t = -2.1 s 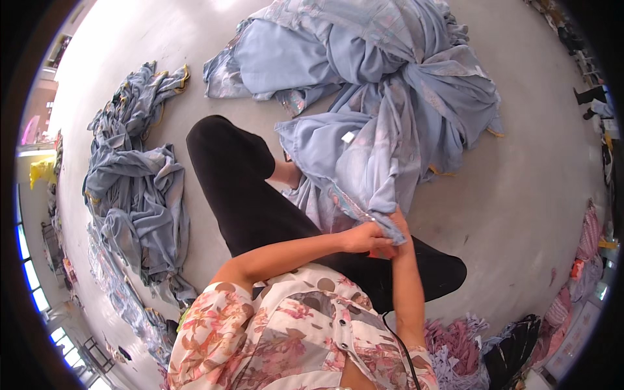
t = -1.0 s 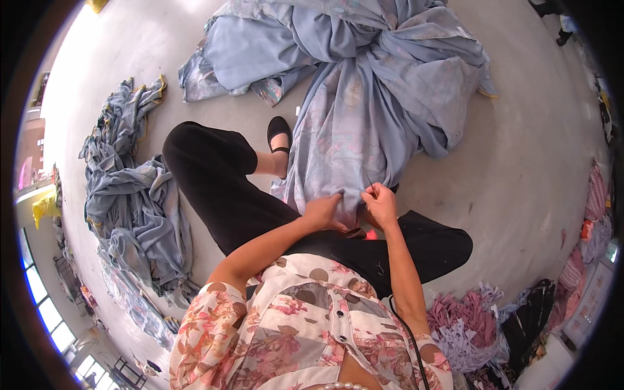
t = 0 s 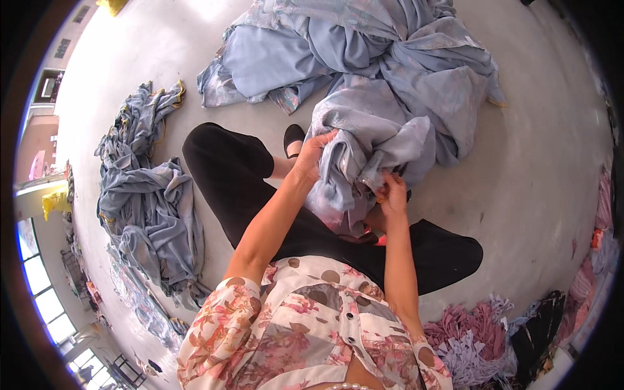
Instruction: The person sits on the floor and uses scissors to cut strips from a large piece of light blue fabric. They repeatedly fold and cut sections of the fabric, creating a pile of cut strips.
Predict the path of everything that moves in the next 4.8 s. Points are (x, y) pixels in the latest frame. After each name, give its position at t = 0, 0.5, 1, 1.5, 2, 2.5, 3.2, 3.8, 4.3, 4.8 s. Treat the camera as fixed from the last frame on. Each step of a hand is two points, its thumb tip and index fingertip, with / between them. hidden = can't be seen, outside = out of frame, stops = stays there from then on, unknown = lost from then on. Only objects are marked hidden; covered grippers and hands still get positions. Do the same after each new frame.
light blue patterned fabric piece: (366, 146) (363, 152) (361, 158) (366, 158) (361, 154) (361, 152) (353, 149) stops
small thread snips: (462, 183) (465, 213) (452, 211) (455, 217) (456, 221) (458, 222) (394, 191) (381, 188) (378, 187) (395, 181)
left hand: (332, 130)/(343, 132) (310, 92)/(305, 89) (353, 190)/(353, 190) (362, 180)/(361, 171) (352, 169)/(358, 158) (359, 186)/(359, 181) (355, 177)/(351, 177) (362, 188)/(360, 183) (364, 194)/(364, 188) (367, 197)/(367, 188)
right hand: (388, 169)/(386, 174) (456, 205)/(455, 208) (450, 201)/(448, 206) (452, 205)/(448, 206) (448, 213)/(448, 222) (449, 215)/(450, 223) (392, 195)/(401, 188) (375, 188)/(385, 183) (372, 191)/(383, 185) (387, 184)/(393, 180)

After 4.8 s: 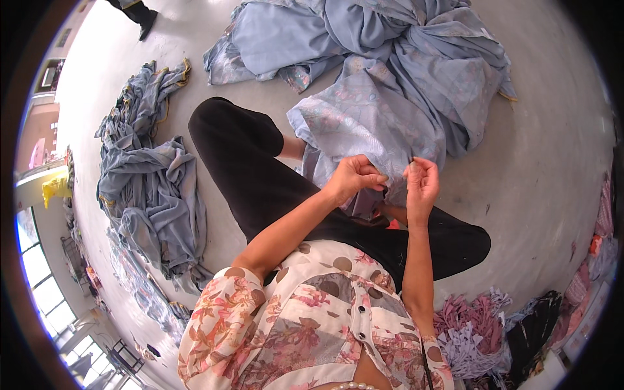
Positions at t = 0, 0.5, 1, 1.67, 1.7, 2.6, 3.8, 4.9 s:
small thread snips: (411, 164) (396, 180) (415, 189) (405, 193) (405, 193) (388, 169) (388, 169) (395, 172)
left hand: (382, 178)/(382, 170) (365, 166)/(367, 154) (367, 165)/(365, 141) (372, 164)/(365, 149) (372, 164)/(364, 149) (370, 164)/(362, 155) (373, 175)/(373, 157) (380, 184)/(382, 166)
right hand: (404, 166)/(409, 163) (387, 179)/(391, 176) (404, 187)/(408, 185) (405, 194)/(406, 188) (405, 193)/(407, 187) (385, 170)/(391, 166) (384, 172)/(392, 167) (389, 174)/(397, 170)

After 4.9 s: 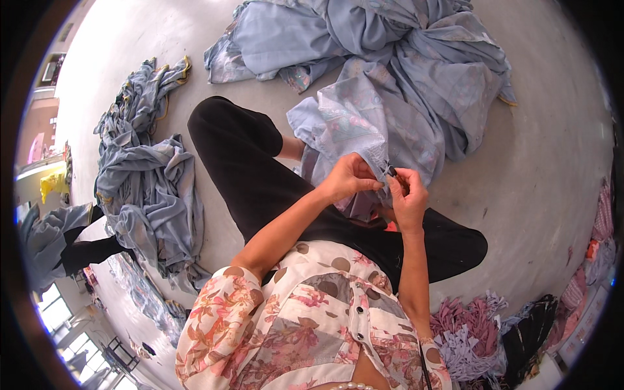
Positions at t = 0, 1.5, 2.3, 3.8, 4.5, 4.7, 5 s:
small thread snips: (395, 175) (410, 179) (400, 180) (395, 175) (388, 172) (399, 170) (392, 174)
left hand: (380, 186)/(382, 169) (371, 185)/(380, 170) (385, 196)/(391, 169) (373, 171)/(371, 152) (374, 176)/(375, 159) stops
right hand: (389, 176)/(397, 172) (406, 179)/(410, 178) (392, 180)/(398, 177) (389, 177)/(398, 171) (384, 172)/(392, 170) (393, 173)/(399, 171) (383, 177)/(393, 172)

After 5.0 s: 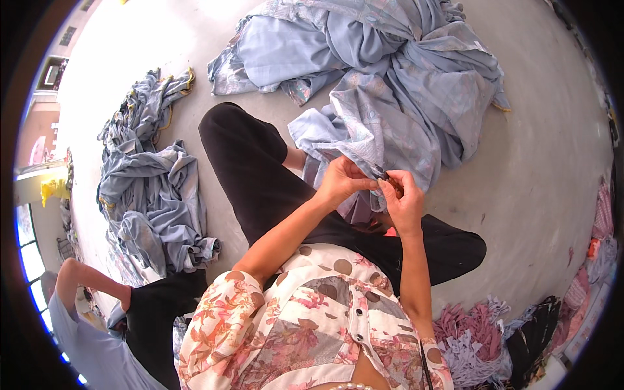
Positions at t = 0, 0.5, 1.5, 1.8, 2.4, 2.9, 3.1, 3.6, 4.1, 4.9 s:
small thread snips: (389, 178) (398, 176) (398, 189) (402, 191) (394, 182) (395, 183) (391, 180) (407, 182) (406, 196) (412, 189)
left hand: (375, 184)/(375, 163) (380, 192)/(383, 171) (379, 196)/(382, 176) (367, 181)/(372, 164) (375, 184)/(376, 168) (378, 187)/(379, 172) (379, 192)/(381, 176) (383, 195)/(384, 179) (387, 198)/(389, 180) (374, 181)/(375, 167)
right hand: (381, 181)/(390, 176) (392, 178)/(399, 174) (396, 193)/(398, 185) (401, 195)/(404, 186) (388, 183)/(397, 178) (388, 182)/(397, 178) (384, 181)/(394, 177) (392, 179)/(404, 171) (396, 190)/(403, 179) (407, 189)/(413, 183)

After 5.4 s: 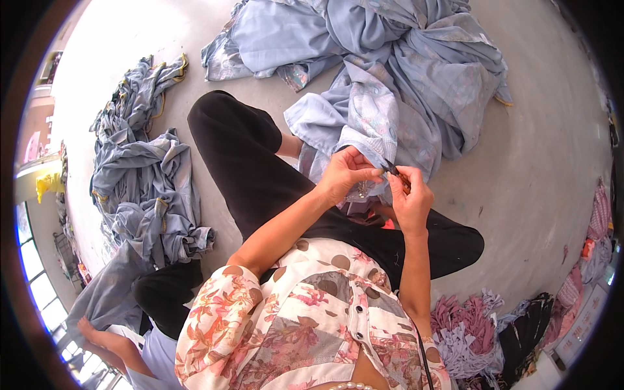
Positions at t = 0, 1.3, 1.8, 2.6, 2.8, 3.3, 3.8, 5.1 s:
small thread snips: (396, 173) (392, 171) (394, 171) (393, 168) (416, 179) (413, 181) (423, 186) (416, 168)
left hand: (377, 172)/(377, 154) (380, 181)/(380, 165) (381, 185)/(382, 168) (381, 194)/(383, 180) (377, 196)/(375, 187) (387, 210)/(391, 198) (359, 163)/(359, 162) (367, 142)/(371, 147)
right hand: (391, 176)/(400, 171) (385, 173)/(396, 168) (387, 173)/(397, 169) (395, 169)/(401, 168) (407, 177)/(414, 169) (408, 178)/(405, 180) (415, 180)/(417, 179) (416, 168)/(415, 165)

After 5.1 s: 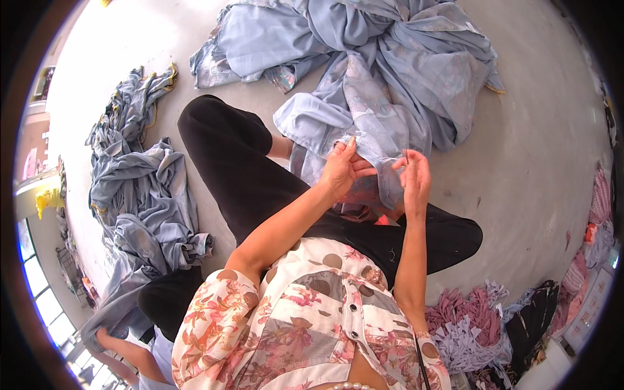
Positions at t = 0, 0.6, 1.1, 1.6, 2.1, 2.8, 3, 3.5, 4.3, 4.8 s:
small thread snips: (406, 161) (392, 170) (401, 174) (392, 172) (394, 173) (390, 173) (391, 171) (394, 174) (398, 177) (389, 169)
left hand: (354, 139)/(359, 143) (356, 141)/(362, 145) (369, 154)/(375, 162) (373, 174)/(378, 169) (370, 175)/(374, 174) (374, 175)/(378, 170) (374, 177)/(378, 173) (368, 182)/(382, 175) (365, 157)/(369, 162) (363, 156)/(366, 163)
right hand: (406, 161)/(404, 158) (389, 170)/(396, 171) (393, 173)/(402, 171) (386, 173)/(395, 172) (390, 173)/(396, 173) (388, 174)/(395, 173) (389, 171)/(395, 171) (385, 172)/(392, 175) (385, 179)/(395, 166) (387, 168)/(394, 168)

